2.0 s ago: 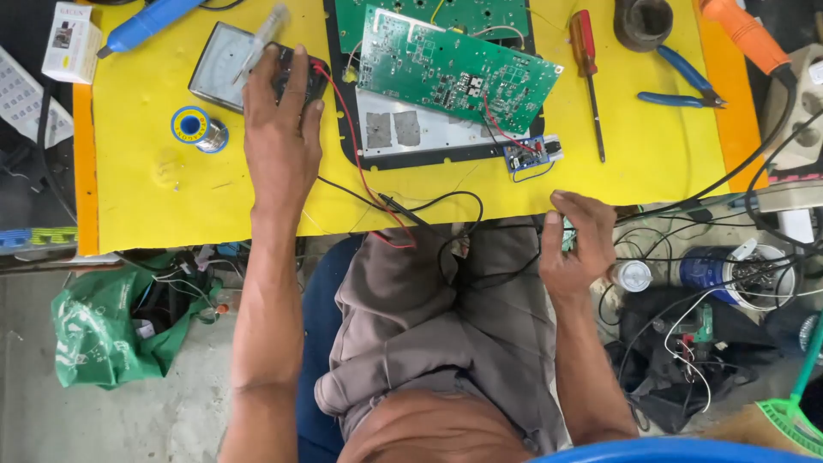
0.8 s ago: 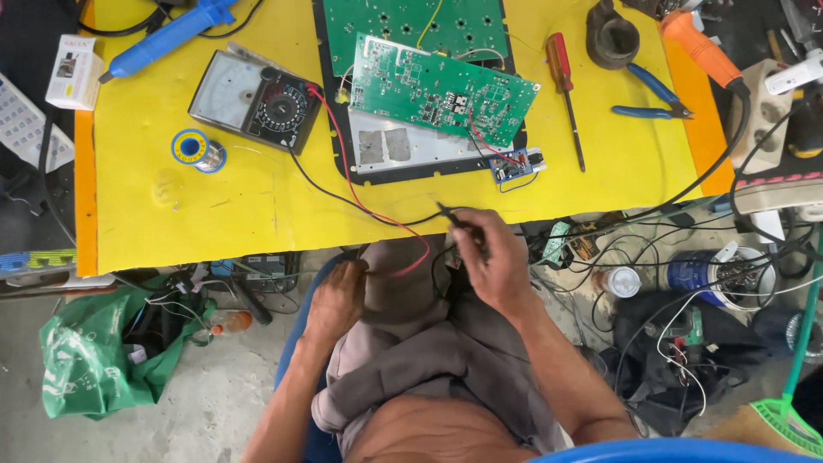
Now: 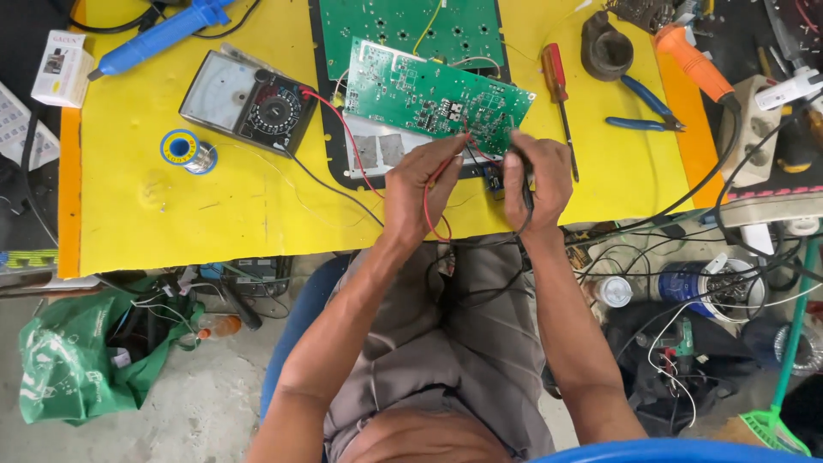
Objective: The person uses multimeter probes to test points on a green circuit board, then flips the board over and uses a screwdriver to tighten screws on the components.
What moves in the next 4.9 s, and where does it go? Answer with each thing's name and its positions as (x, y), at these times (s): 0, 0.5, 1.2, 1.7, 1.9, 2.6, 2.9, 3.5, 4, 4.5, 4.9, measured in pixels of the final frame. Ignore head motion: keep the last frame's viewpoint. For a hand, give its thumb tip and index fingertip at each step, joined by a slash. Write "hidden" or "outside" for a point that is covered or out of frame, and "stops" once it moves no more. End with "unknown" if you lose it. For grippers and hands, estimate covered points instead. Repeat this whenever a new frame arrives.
right hand: (512, 155)/(514, 133) (491, 154)/(499, 142) stops

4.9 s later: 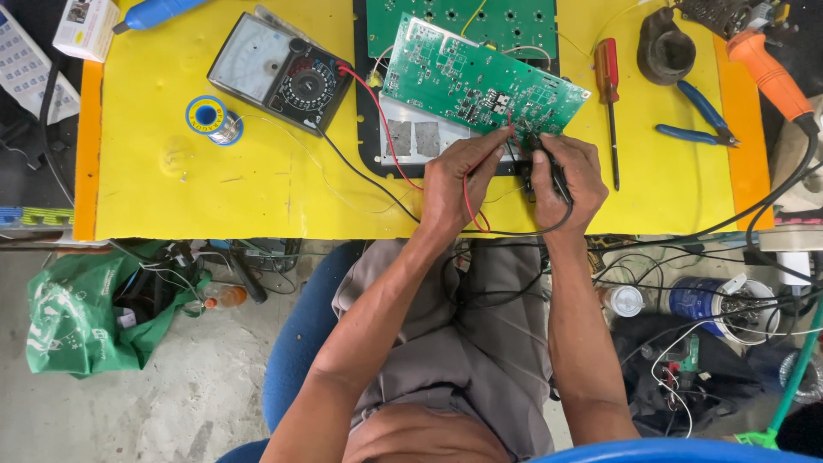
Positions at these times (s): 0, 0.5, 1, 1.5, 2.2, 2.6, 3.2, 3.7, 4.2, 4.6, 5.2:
red multimeter probe with lead: (484, 159) (482, 159) (482, 159) (482, 159) (482, 161) (482, 160) (485, 160) (472, 159) (357, 199) (380, 265) (380, 265)
black multimeter probe with lead: (557, 175) (556, 174) (556, 174) (557, 174) (557, 175) (558, 177) (558, 173) (581, 181) hidden hidden hidden
small blue circuit module: hidden hidden hidden hidden hidden hidden hidden (544, 176) (544, 176) (541, 185) (580, 146)
left hand: (500, 151)/(509, 129) (501, 150)/(510, 127) (500, 152)/(510, 129) (501, 152)/(510, 129) (501, 154)/(509, 131) (502, 154)/(514, 130) (503, 152)/(511, 128) (498, 153)/(510, 131) (340, 207)/(384, 173) (484, 238)/(489, 215) (496, 184)/(508, 173)
right hand: (537, 150)/(543, 137) (534, 150)/(541, 133) (534, 150)/(541, 133) (534, 150)/(541, 134) (536, 152)/(542, 135) (534, 151)/(541, 134) (540, 150)/(543, 135) (575, 167)/(595, 148) (560, 209)/(565, 188) (538, 195)/(560, 165) (592, 160)/(610, 135)

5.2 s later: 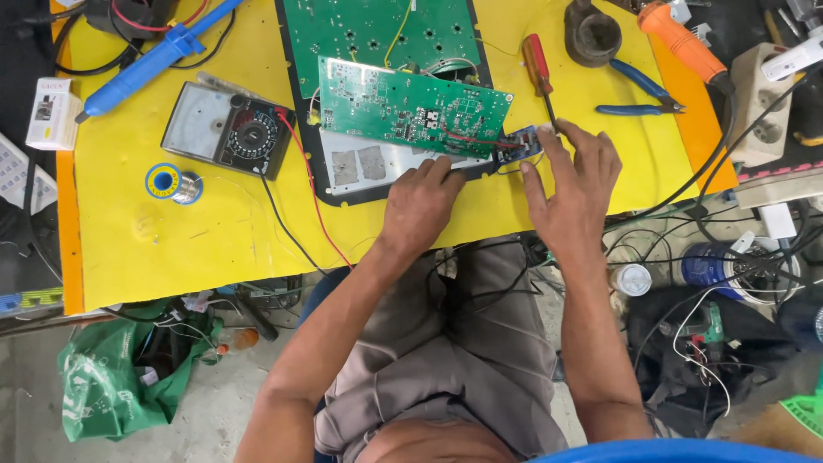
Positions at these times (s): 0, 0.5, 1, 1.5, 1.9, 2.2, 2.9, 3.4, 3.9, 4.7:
red multimeter probe with lead: (355, 291) (355, 291) (355, 291) (355, 291) (355, 291) (355, 291) (355, 291) (327, 285) (349, 281) (299, 349)
tiny black electronic component: hidden hidden (398, 213) (392, 206) (374, 170) (364, 169) stops
left hand: (451, 194)/(459, 182) (408, 206)/(412, 205) (396, 205)/(400, 208) (382, 202)/(387, 205) (320, 238)/(284, 248) (326, 237)/(301, 249) (254, 219)/(265, 210) (236, 266)/(275, 272) (278, 269)/(312, 273) (257, 348)/(282, 333)
right hand: (526, 158)/(535, 132) (463, 216)/(463, 203) (406, 215)/(407, 208) (398, 211)/(401, 208) (382, 175)/(385, 166) (412, 193)/(409, 184) (330, 250)/(337, 243) (326, 293)/(319, 292) (360, 292)/(343, 252) (412, 219)/(413, 192)

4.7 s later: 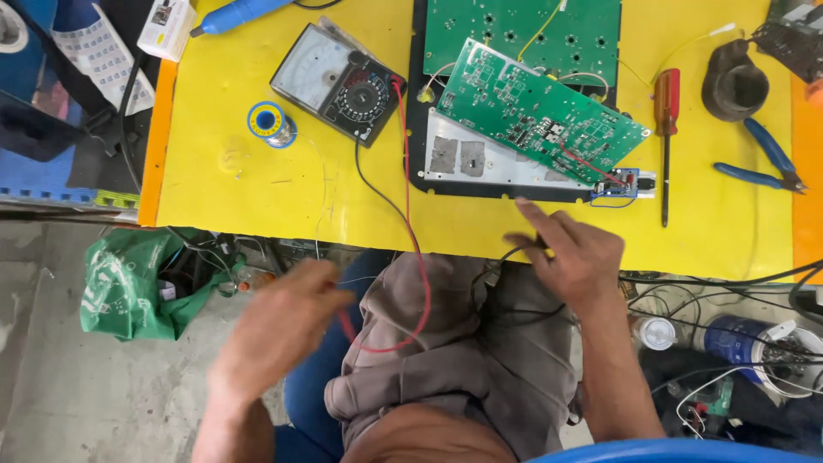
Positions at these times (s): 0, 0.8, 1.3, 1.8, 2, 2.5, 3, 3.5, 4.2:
red multimeter probe with lead: (342, 316) (443, 195) (455, 197) stops
black multimeter probe with lead: (530, 242) (504, 205) (502, 210) stops
left hand: (323, 311)/(349, 303) (462, 186)/(463, 162) (466, 190)/(469, 166) stops
right hand: (506, 228)/(520, 202) (492, 193)/(499, 182) (487, 194)/(493, 184) (484, 194)/(489, 186) stops

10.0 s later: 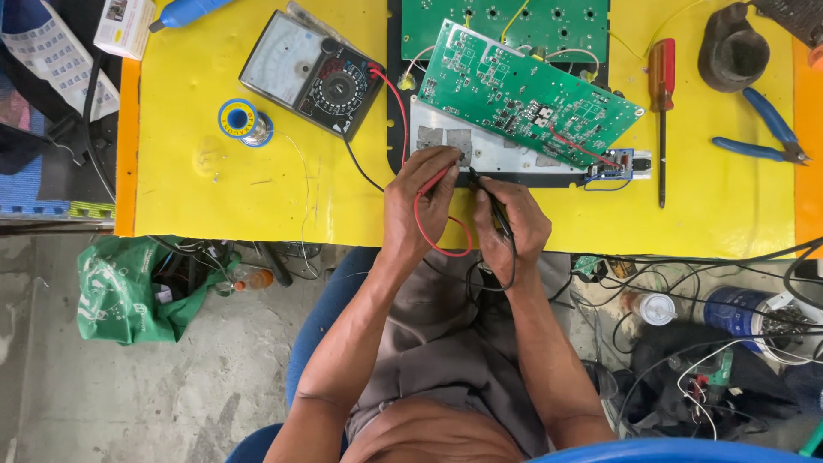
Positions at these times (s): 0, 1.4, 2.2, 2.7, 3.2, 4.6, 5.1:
red multimeter probe with lead: (433, 180) (432, 180) (431, 180) (432, 180) (431, 181) (432, 180) (456, 183)
black multimeter probe with lead: (496, 211) (497, 211) (497, 213) (499, 213) (497, 213) (496, 213) (512, 220)
right hand: (480, 192)/(484, 185) (481, 193)/(483, 188) (479, 195)/(481, 188) (482, 197)/(484, 189) (481, 193)/(484, 186) (479, 196)/(481, 189) (500, 201)/(500, 191)

